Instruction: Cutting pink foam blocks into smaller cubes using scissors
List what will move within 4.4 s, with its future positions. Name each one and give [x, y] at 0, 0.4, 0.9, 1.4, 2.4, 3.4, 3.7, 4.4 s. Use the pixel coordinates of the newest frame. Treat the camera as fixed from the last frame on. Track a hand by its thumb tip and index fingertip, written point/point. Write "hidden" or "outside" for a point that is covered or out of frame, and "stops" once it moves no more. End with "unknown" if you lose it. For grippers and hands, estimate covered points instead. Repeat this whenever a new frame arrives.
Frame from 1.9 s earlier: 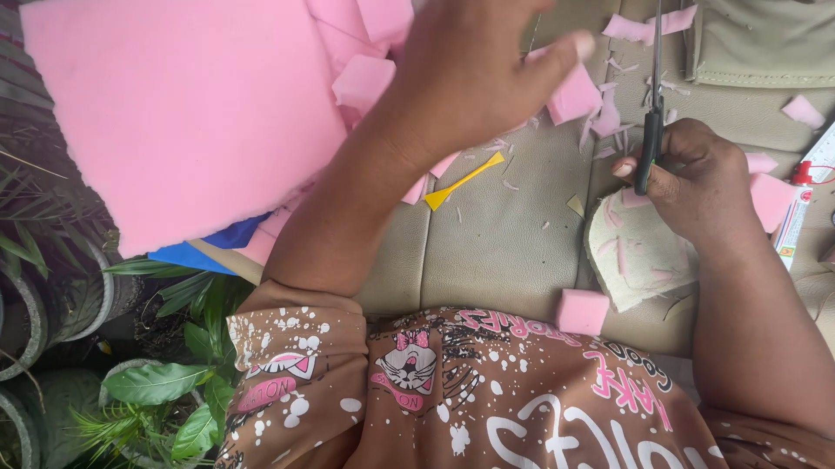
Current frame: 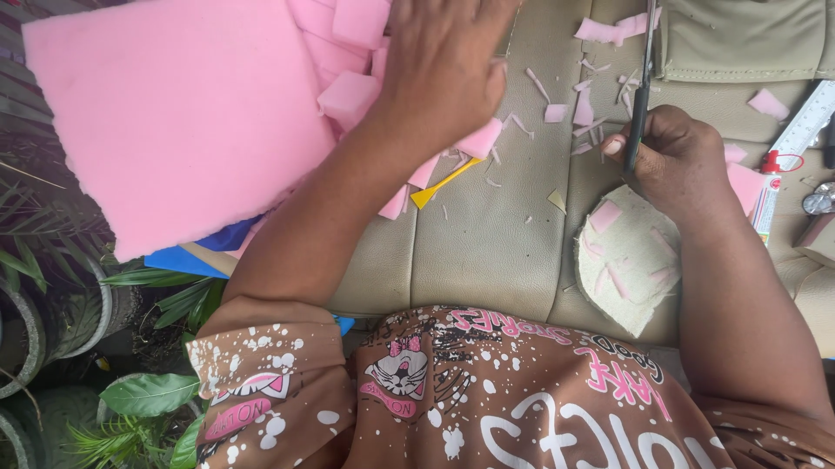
black-handled scissors: [642, 94] [635, 97] [644, 112] [637, 126] [624, 121] [628, 128] [625, 131] [593, 139]
small pink foam cube: [479, 138] [542, 123] [539, 142] [554, 157] [581, 146] [580, 154] [547, 129] hidden
long pink foam block: hidden [524, 67] [524, 67] [524, 67] [559, 77] [428, 57] stops
left hand: [492, 62]/outside [575, 138]/[560, 109] [534, 120]/[580, 117] [568, 191]/[589, 107] [554, 106]/[556, 53] [574, 152]/[576, 72] [549, 141]/[543, 120] [345, 24]/[345, 9]
right hand: [609, 140]/[619, 145] [603, 146]/[615, 148] [592, 171]/[607, 142] [590, 189]/[597, 152] [588, 173]/[592, 157] [586, 184]/[577, 173] [582, 187]/[581, 178] [570, 204]/[576, 169]

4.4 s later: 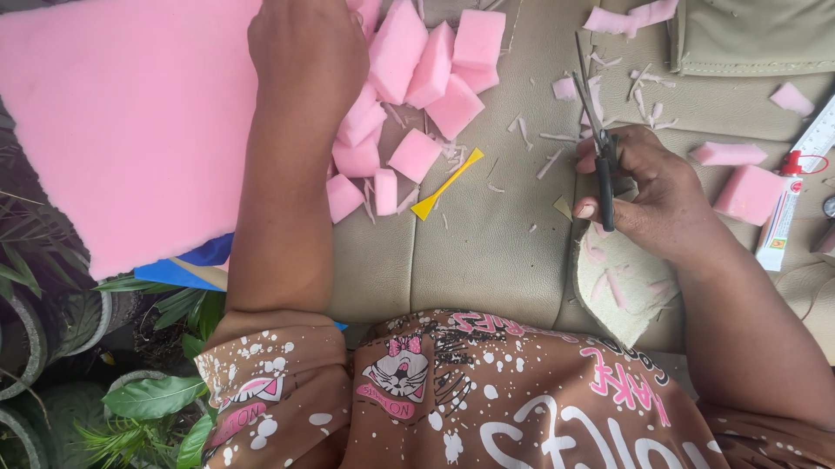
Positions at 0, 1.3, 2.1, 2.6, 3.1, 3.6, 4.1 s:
black-handled scissors: [601, 141] [604, 143] [594, 165] [593, 157] [594, 150] [591, 148] [600, 151]
thick pink foam block: hidden hidden [538, 95] [536, 96] [544, 106] [549, 110] [556, 120]
right hand: [577, 210]/[583, 172] [579, 211]/[583, 172] [571, 235]/[598, 207] [573, 223]/[604, 213] [570, 219]/[604, 210] [568, 221]/[609, 208] [577, 213]/[598, 207]

